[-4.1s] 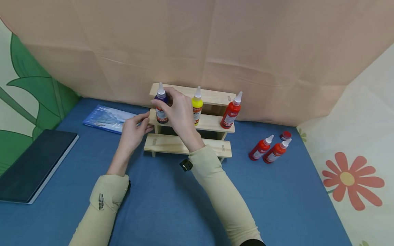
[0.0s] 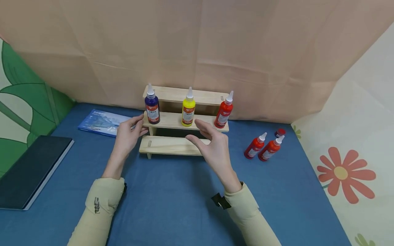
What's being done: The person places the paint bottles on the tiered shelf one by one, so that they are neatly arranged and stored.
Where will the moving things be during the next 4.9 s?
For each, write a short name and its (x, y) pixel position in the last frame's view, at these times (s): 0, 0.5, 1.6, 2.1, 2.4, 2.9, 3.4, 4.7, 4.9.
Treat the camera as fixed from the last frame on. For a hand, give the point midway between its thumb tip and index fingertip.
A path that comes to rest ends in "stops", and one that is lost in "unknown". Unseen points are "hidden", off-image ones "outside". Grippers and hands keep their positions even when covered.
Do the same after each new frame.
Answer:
right hand: (188, 129) (200, 129) (245, 126) (260, 125) (261, 125) (258, 130) (255, 134) (252, 139) (251, 138)

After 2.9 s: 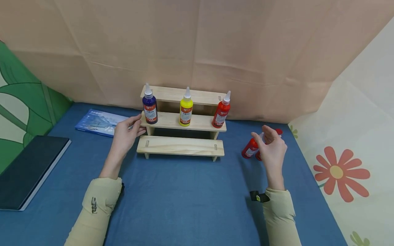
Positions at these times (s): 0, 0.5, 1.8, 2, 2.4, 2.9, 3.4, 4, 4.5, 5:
red paint bottle: (252, 147) (252, 147) (252, 146) (251, 146) (250, 143) (246, 141) (238, 138) (224, 137) (219, 138) (219, 138)
right hand: (255, 129) (252, 134) (249, 139) (248, 138) (247, 136) (244, 132) (234, 130) (220, 128) (214, 129) (214, 130)

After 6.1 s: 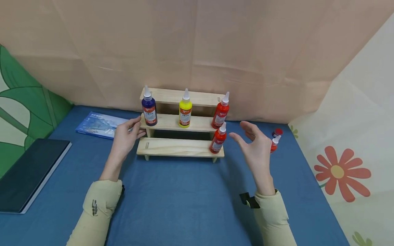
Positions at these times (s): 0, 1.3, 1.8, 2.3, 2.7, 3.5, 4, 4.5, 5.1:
right hand: (234, 128) (275, 132) (272, 136) (266, 142) (266, 142) (265, 143) (267, 139) (266, 135) (264, 134)

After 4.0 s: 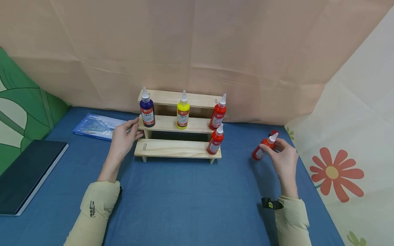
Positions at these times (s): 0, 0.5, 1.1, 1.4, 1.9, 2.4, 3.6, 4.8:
orange-red paint bottle: (264, 148) (262, 144) (260, 144) (258, 144) (254, 142) (244, 139) (210, 140) (188, 139)
right hand: (263, 141) (263, 136) (261, 135) (258, 135) (254, 133) (244, 129) (207, 131) (184, 132)

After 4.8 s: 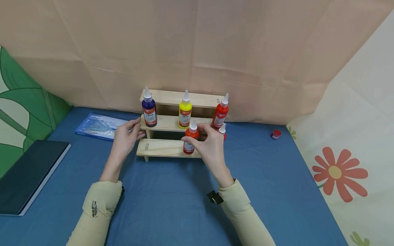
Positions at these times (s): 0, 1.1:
orange-red paint bottle: (191, 139) (182, 139)
right hand: (186, 132) (176, 132)

